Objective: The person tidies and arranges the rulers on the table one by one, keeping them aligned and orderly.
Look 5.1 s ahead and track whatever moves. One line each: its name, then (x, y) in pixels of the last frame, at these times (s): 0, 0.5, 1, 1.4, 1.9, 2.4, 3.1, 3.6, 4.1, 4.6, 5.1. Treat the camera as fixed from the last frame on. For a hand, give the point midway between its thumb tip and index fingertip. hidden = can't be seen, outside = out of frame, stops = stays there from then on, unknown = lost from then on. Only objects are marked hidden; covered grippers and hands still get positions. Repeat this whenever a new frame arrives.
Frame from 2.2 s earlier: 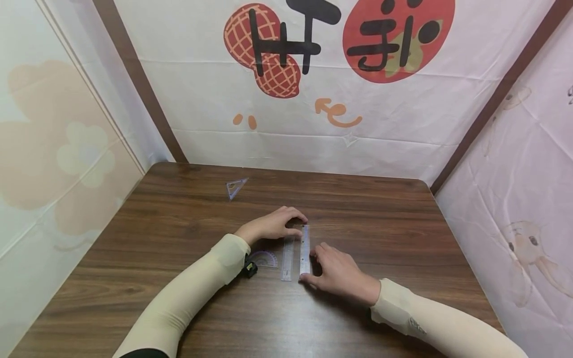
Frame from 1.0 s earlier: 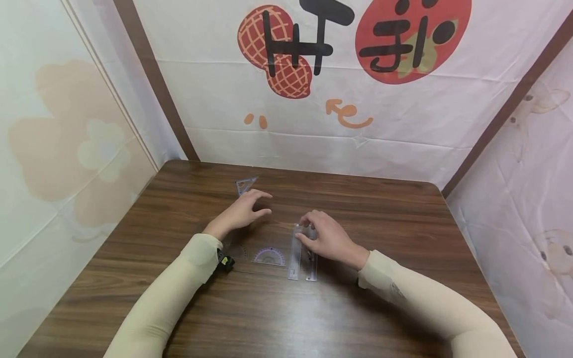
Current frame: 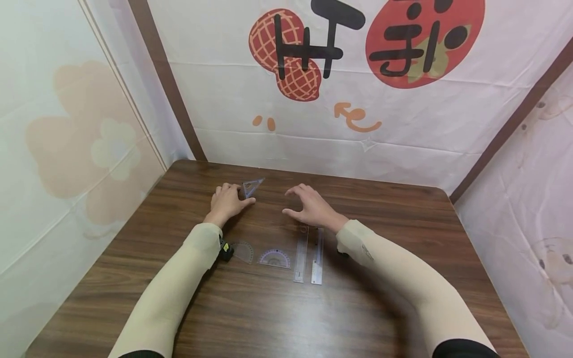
right hand: (273, 204) (270, 196) (264, 188) (264, 187) (259, 186) (258, 188) (257, 192) stops

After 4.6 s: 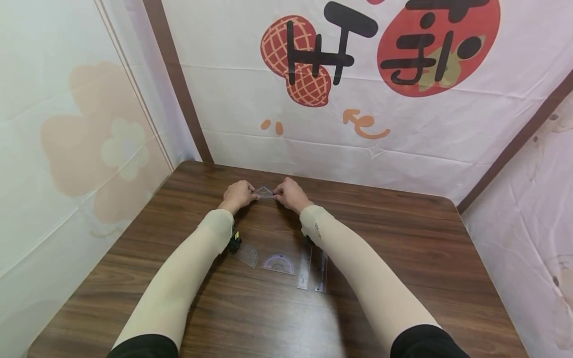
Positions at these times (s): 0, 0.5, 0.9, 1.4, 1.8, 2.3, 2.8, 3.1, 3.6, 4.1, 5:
clear purple triangle ruler: (263, 193) (264, 193) (263, 194) (264, 191) (264, 190) (268, 188) (278, 191) (286, 193) (297, 199) (310, 205) (329, 221)
left hand: (245, 194) (246, 193) (246, 194) (246, 192) (246, 190) (250, 189) (260, 191) (267, 193) (279, 199) (292, 205) (309, 221)
right hand: (262, 196) (262, 196) (262, 197) (262, 196) (262, 196) (267, 193) (277, 195) (285, 198) (297, 204) (310, 212) (330, 228)

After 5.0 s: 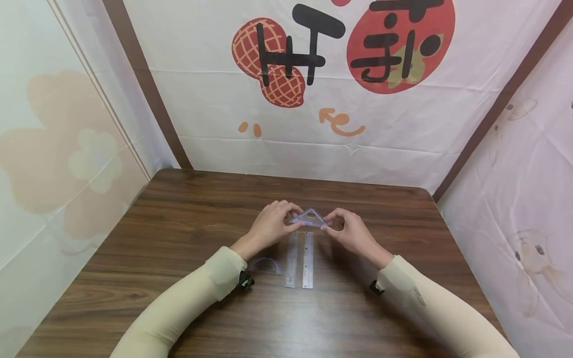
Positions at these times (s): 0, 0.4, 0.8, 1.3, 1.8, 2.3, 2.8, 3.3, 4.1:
clear purple triangle ruler: (310, 219) (319, 228) (325, 235) (331, 244) (336, 252) (338, 259) (339, 262) stops
left hand: (291, 220) (299, 228) (304, 235) (310, 244) (314, 254) (316, 260) (317, 265) stops
right hand: (312, 225) (322, 235) (327, 242) (333, 250) (339, 258) (340, 265) stops

